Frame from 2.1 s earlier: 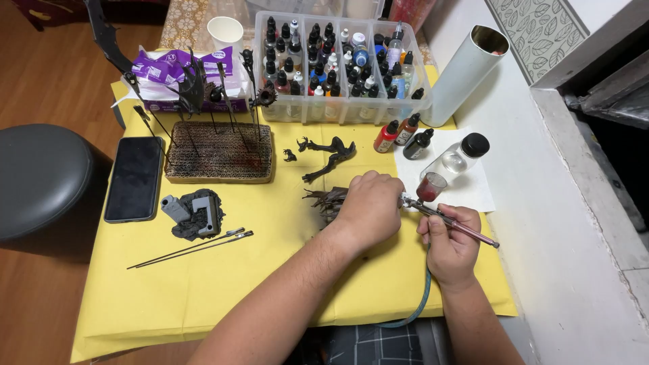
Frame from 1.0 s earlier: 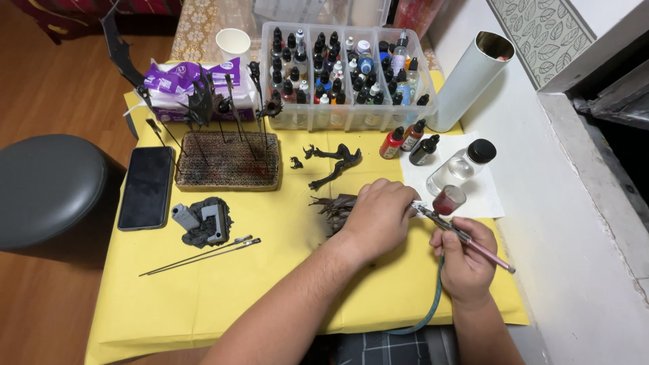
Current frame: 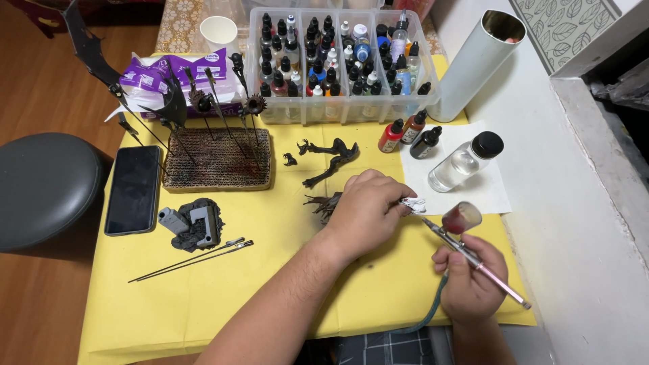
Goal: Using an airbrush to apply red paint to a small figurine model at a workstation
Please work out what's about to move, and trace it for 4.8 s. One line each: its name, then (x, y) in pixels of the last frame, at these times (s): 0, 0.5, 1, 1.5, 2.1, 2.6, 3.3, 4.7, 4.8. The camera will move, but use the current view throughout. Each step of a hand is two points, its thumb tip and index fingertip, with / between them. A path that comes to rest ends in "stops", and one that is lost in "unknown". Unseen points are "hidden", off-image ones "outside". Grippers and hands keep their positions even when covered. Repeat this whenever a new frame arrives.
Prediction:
airbrush with red paint cup: (467, 253) (455, 244) (448, 242) (449, 241) (449, 242) (449, 242) (448, 241) (448, 257) (448, 257)
crumpled white tissue wad: (414, 205) (414, 213) (412, 213) (413, 213) (413, 213) (414, 212) (413, 213) (369, 169) (363, 164)
left hand: (406, 208)/(413, 199) (406, 216)/(405, 217) (399, 217)/(398, 220) (398, 217)/(397, 222) (398, 219)/(398, 222) (397, 219)/(399, 221) (396, 220)/(398, 222) (367, 171)/(366, 166) (358, 167)/(359, 157)
right hand: (456, 253)/(465, 239) (447, 243)/(452, 232) (440, 243)/(446, 232) (439, 243)/(448, 235) (440, 242)/(449, 235) (440, 242)/(450, 235) (440, 243)/(449, 236) (431, 261)/(428, 255) (429, 261)/(426, 256)

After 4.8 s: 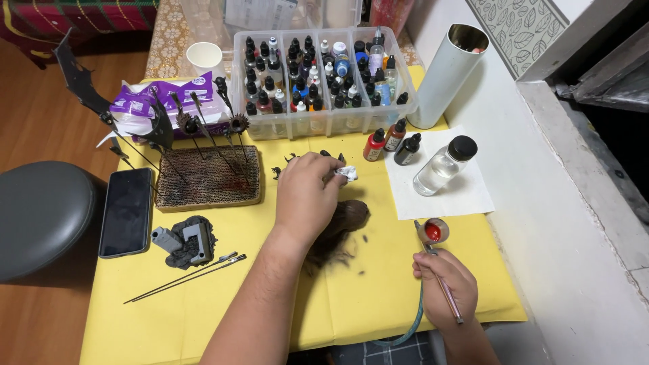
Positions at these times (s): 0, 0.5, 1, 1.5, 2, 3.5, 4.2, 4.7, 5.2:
airbrush with red paint cup: (434, 258) (431, 272) (419, 271) (446, 263) (448, 246) (434, 212) (430, 215) (431, 241) (400, 236)
crumpled white tissue wad: (347, 173) (347, 175) (350, 179) (414, 192) (403, 190) stops
dark brown creature figurine body: (341, 225) (341, 225) (341, 225) (341, 225) (334, 247) (321, 249) (317, 235) (292, 238) (250, 250)
left hand: (342, 176)/(342, 167) (338, 176)/(342, 166) (343, 178)/(343, 168) (403, 180)/(416, 159) (328, 231)/(321, 210) (320, 258)/(316, 213) (299, 223)/(305, 206) (292, 224)/(308, 202) (285, 226)/(293, 222)
right hand: (417, 263)/(413, 258) (410, 271)/(408, 267) (406, 274)/(400, 274) (434, 265)/(426, 262) (436, 244)/(439, 230) (424, 210)/(425, 197) (420, 212)/(421, 199) (418, 237)/(422, 222) (387, 232)/(389, 217)

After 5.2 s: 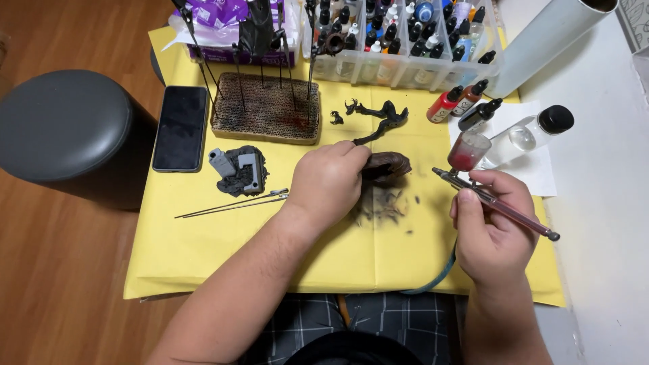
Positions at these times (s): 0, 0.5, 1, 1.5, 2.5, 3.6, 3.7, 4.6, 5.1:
airbrush with red paint cup: (483, 197) (463, 191) (452, 197) (454, 198) (447, 202) (448, 202) (447, 202) (476, 199) (465, 201)
left hand: (347, 170)/(358, 167) (358, 166)/(360, 164) (367, 168)/(368, 165) (367, 168)/(368, 165) (367, 169)/(367, 168) (368, 170)/(367, 169) (367, 170)/(366, 169) (374, 163)/(375, 156) (374, 164)/(374, 159)
right hand: (468, 191)/(474, 176) (449, 188)/(451, 174) (440, 192)/(440, 180) (442, 191)/(443, 182) (433, 197)/(437, 190) (434, 197)/(439, 189) (433, 197)/(438, 190) (464, 190)/(469, 178) (455, 195)/(461, 187)

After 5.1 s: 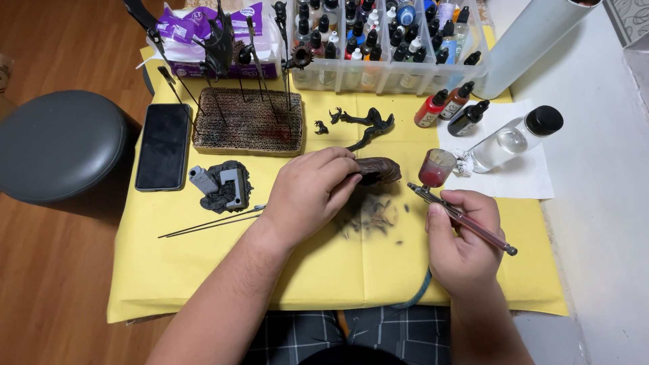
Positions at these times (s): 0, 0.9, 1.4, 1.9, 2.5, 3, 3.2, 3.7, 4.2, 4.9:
airbrush with red paint cup: (451, 212) (460, 212) (459, 212) (463, 215) (460, 214) (461, 216) (459, 216) (463, 218) (465, 211) (444, 203)
dark brown creature figurine body: (370, 171) (358, 160) (359, 162) (360, 164) (362, 164) stops
left hand: (356, 177)/(355, 171) (344, 167)/(343, 161) (346, 168)/(344, 163) (346, 169)/(345, 164) stops
right hand: (440, 205)/(446, 197) (447, 209)/(451, 199) (448, 210)/(451, 202) (453, 209)/(454, 197) (450, 211)/(454, 203) (451, 211)/(454, 204) (449, 211)/(453, 205) (453, 213)/(457, 206) (451, 205)/(455, 191) (433, 197)/(435, 188)

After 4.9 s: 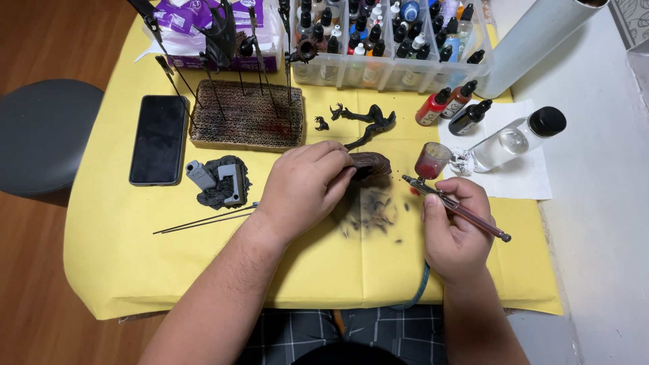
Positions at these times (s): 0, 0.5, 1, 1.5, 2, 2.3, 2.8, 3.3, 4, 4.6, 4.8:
airbrush with red paint cup: (447, 202) (445, 205) (439, 209) (451, 202) (445, 205) (438, 210) (468, 203) (465, 208) (449, 206) (440, 211) (442, 210)
dark brown creature figurine body: (364, 166) (364, 166) (365, 168) (365, 167) (365, 168) (364, 168) (369, 169) (367, 177) (365, 181) stops
right hand: (436, 196)/(438, 186) (432, 196)/(435, 190) (425, 200)/(431, 193) (435, 197)/(438, 188) (431, 197)/(437, 190) (427, 200)/(433, 193) (455, 192)/(457, 178) (453, 199)/(456, 185) (437, 196)/(440, 186) (429, 202)/(433, 193) (432, 201)/(437, 193)

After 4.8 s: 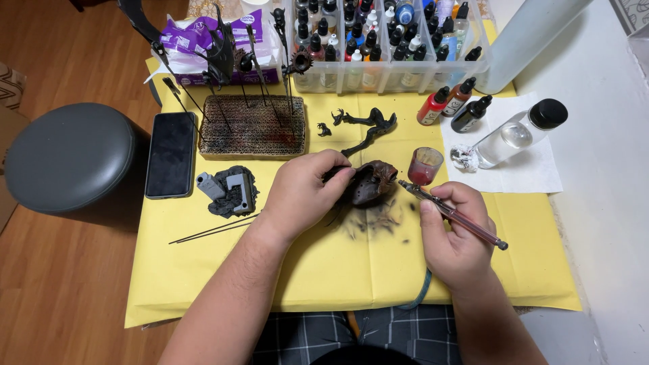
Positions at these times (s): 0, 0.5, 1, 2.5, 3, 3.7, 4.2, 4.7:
airbrush with red paint cup: (443, 208) (446, 207) (437, 211) (453, 219) (447, 217) (450, 219) (454, 215) (453, 211)
left hand: (348, 172)/(350, 164) (347, 173)/(349, 164) (346, 173)/(348, 167) (343, 175)/(346, 179) stops
right hand: (433, 200)/(437, 191) (432, 198)/(434, 184) (427, 201)/(429, 193) (443, 209)/(445, 197) (436, 208)/(439, 200) (439, 209)/(445, 202) (441, 205)/(447, 199) (442, 203)/(448, 198)

